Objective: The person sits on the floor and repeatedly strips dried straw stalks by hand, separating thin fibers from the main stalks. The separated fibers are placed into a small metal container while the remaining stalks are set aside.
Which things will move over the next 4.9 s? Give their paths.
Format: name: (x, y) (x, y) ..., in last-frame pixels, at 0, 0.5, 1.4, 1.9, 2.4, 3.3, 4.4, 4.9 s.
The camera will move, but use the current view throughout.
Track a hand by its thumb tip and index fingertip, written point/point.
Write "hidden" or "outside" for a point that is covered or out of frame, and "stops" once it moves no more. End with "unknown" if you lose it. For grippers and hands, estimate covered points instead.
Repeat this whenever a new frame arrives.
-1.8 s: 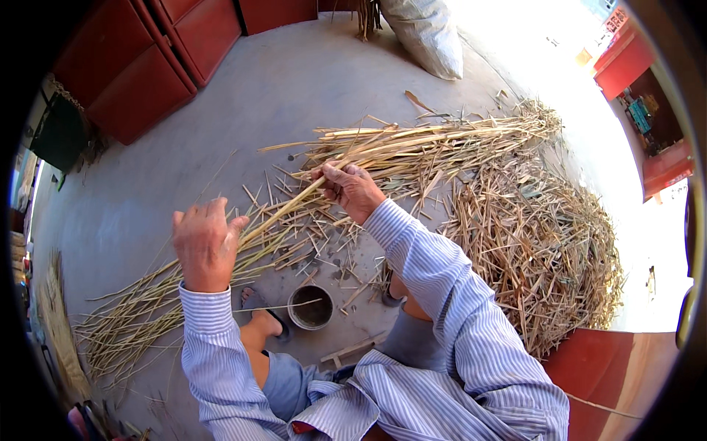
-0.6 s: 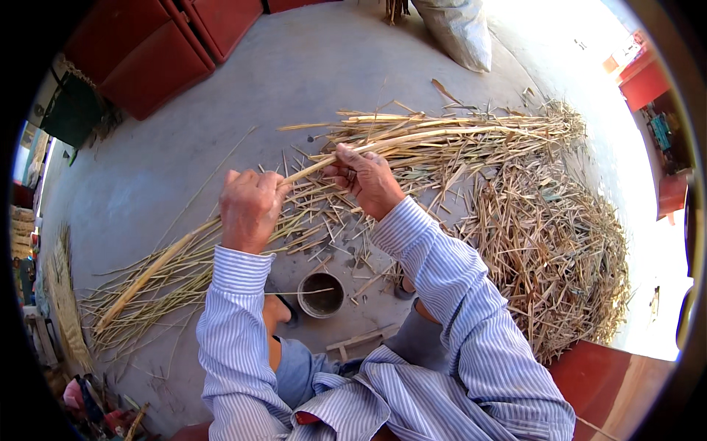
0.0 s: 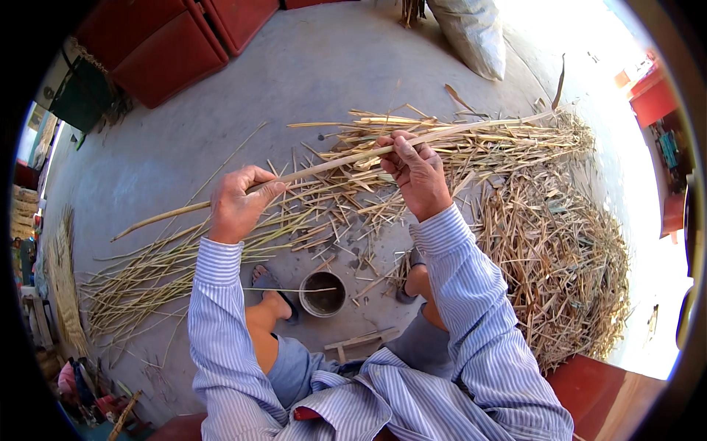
long dried straw stalk: (342, 161) (356, 159) (344, 164) (339, 159) (343, 169) (342, 175) (328, 168) (335, 170)
left hand: (286, 186)/(275, 180) (291, 191)/(277, 189) (272, 149)/(257, 140) (306, 178)/(296, 174) (333, 180)/(315, 171) (307, 189)/(302, 189) (322, 178)/(311, 173) (298, 166)/(290, 160)
right hand: (407, 137)/(397, 134) (425, 129)/(416, 128) (417, 131)/(410, 136) (407, 134)/(400, 138) (371, 153)/(364, 155) (406, 140)/(396, 137) (403, 138)/(396, 141) (409, 136)/(403, 142)

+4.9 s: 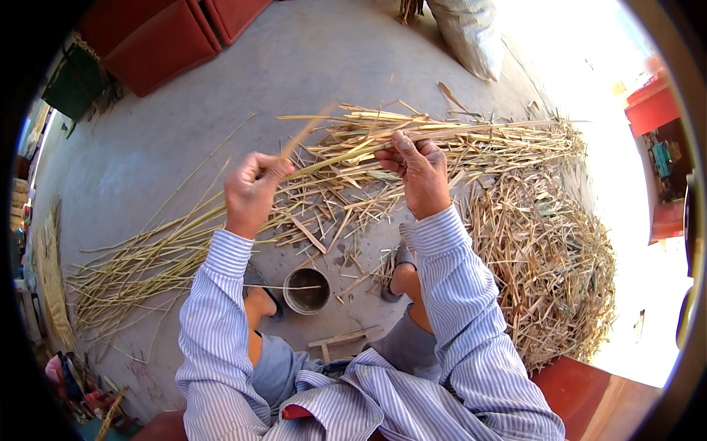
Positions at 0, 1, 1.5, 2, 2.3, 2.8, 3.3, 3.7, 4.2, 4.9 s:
long dried straw stalk: (320, 165) (306, 162) (279, 187) (267, 185) (264, 194) (274, 198) (279, 189) (300, 179) (301, 177) (298, 188)
left hand: (283, 161)/(275, 154) (281, 185)/(271, 184) (224, 217)/(216, 213) (267, 197)/(255, 195) (260, 203)/(250, 204) (277, 218)/(269, 218) (264, 207)/(261, 203) (275, 207)/(261, 204) (300, 186)/(290, 184) (287, 200)/(283, 205)
right hand: (399, 133)/(392, 138) (415, 130)/(405, 139) (430, 126)/(424, 130) (312, 219)/(313, 213) (324, 317)/(324, 314) (283, 305)/(281, 299) (324, 177)/(320, 156) (344, 144)/(342, 147) (348, 135)/(345, 146) (431, 109)/(423, 107)

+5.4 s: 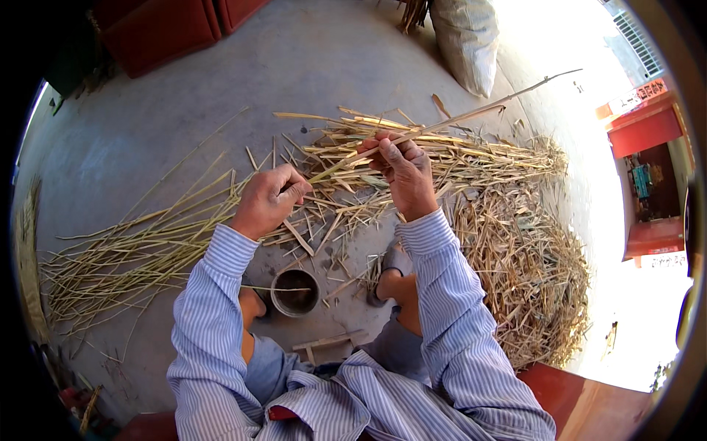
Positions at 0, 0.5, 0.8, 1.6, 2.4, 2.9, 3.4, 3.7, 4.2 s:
long dried straw stalk: (318, 178) (323, 188) (332, 190) (325, 175) (319, 195) (334, 187) (356, 184) (362, 181) (368, 168)
left hand: (309, 186)/(302, 188) (313, 200)/(302, 192) (326, 195)/(315, 197) (321, 181)/(305, 182) (301, 203)/(289, 209) (313, 202)/(297, 201) (352, 191)/(343, 192) (352, 180)/(340, 179) (361, 174)/(352, 177)
right hand: (389, 140)/(380, 137) (423, 134)/(413, 142) (457, 131)/(447, 133) (377, 146)/(371, 151) (445, 141)/(434, 137) (438, 140)/(432, 150) (425, 156)/(416, 155) (419, 160)/(413, 163) (490, 165)/(481, 162)

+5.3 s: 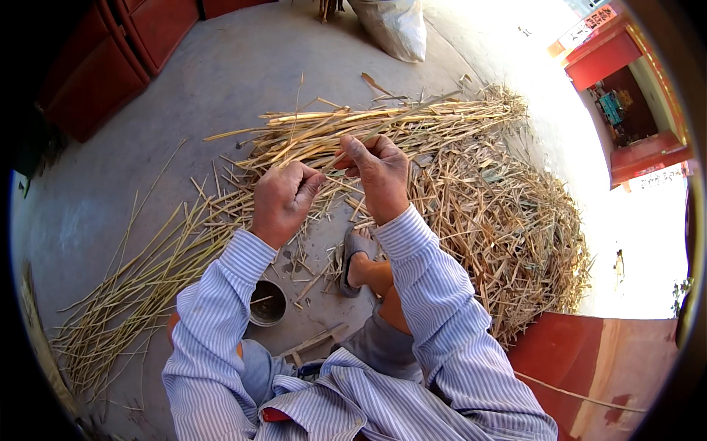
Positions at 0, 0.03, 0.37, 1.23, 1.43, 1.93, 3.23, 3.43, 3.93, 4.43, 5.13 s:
long dried straw stalk: (323, 171) (321, 171) (310, 187) (304, 191) (299, 190) (249, 210) (330, 227) (240, 242) hidden hidden hidden
left hand: (321, 178)/(310, 177) (321, 178)/(309, 176) (309, 189)/(301, 192) (295, 200)/(288, 201) (292, 204)/(285, 204) (255, 236)/(245, 232) (289, 244)/(286, 243) (215, 254)/(214, 254) (240, 291)/(231, 284) (245, 307)/(233, 298) (251, 313)/(241, 303)
right hand: (351, 135)/(354, 144) (354, 133)/(357, 144) (473, 128)/(459, 126) (363, 152)/(360, 146) (374, 133)/(373, 132) (437, 130)/(427, 127) (393, 170)/(391, 169) (421, 157)/(419, 159) (444, 168)/(449, 167) (327, 195)/(335, 185) (277, 160)/(287, 140)

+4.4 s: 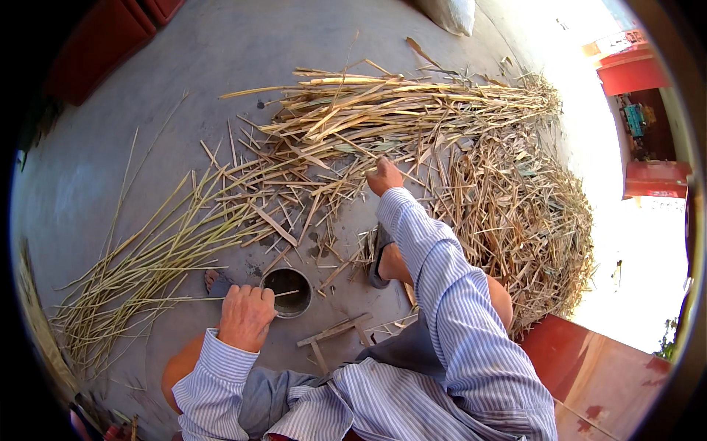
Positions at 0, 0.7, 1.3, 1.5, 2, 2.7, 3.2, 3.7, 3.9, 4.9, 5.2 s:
long dried straw stalk: hidden hidden hidden hidden hidden (397, 195) (409, 187) (424, 149) (422, 157) (472, 160) (472, 142)
left hand: (276, 314)/(264, 306) (284, 322)/(274, 311) (282, 329)/(272, 314) (282, 329)/(273, 315) (284, 325)/(276, 305) (285, 322)/(279, 300) (289, 303)/(288, 290) (313, 270)/(307, 246) (343, 244)/(344, 218) (326, 249)/(313, 255) (227, 185)/(185, 204)
right hand: (368, 172)/(378, 162) (316, 127)/(328, 104) (373, 221)/(370, 219) (401, 180)/(404, 172) (462, 215)/(463, 209) (404, 189)/(403, 185) (408, 187)/(410, 184) (425, 153)/(422, 149) (415, 170)/(413, 163) (461, 130)/(444, 133) (472, 128)/(451, 125)

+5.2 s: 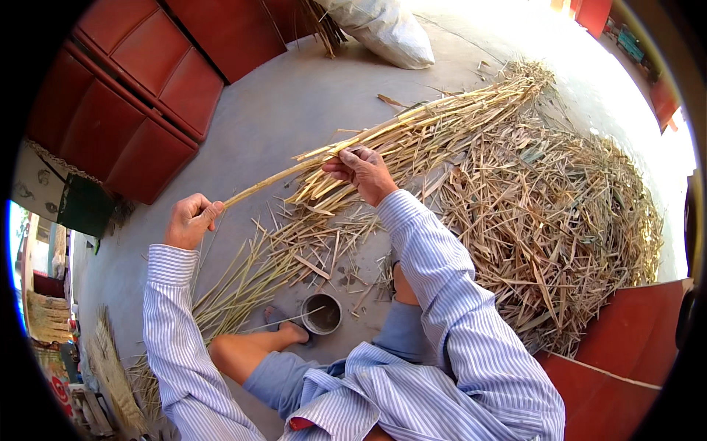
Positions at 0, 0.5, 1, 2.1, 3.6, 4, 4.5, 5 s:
long dried straw stalk: (337, 155) (335, 154) (335, 175) (314, 175) (317, 157) (319, 171) (320, 163) (318, 170)
left hand: (222, 205)/(212, 215) (209, 203)/(198, 208) (240, 248)/(225, 243) (263, 174)/(251, 174) (265, 179)/(254, 183) (193, 243)/(182, 246) (229, 211)/(221, 224) (294, 199)/(283, 198)
right hand: (343, 147)/(336, 152) (364, 148)/(361, 142) (360, 147)/(355, 150) (350, 147)/(346, 153) (401, 142)/(396, 146) (382, 135)/(376, 144) (365, 133)/(356, 137) (350, 144)/(342, 150)

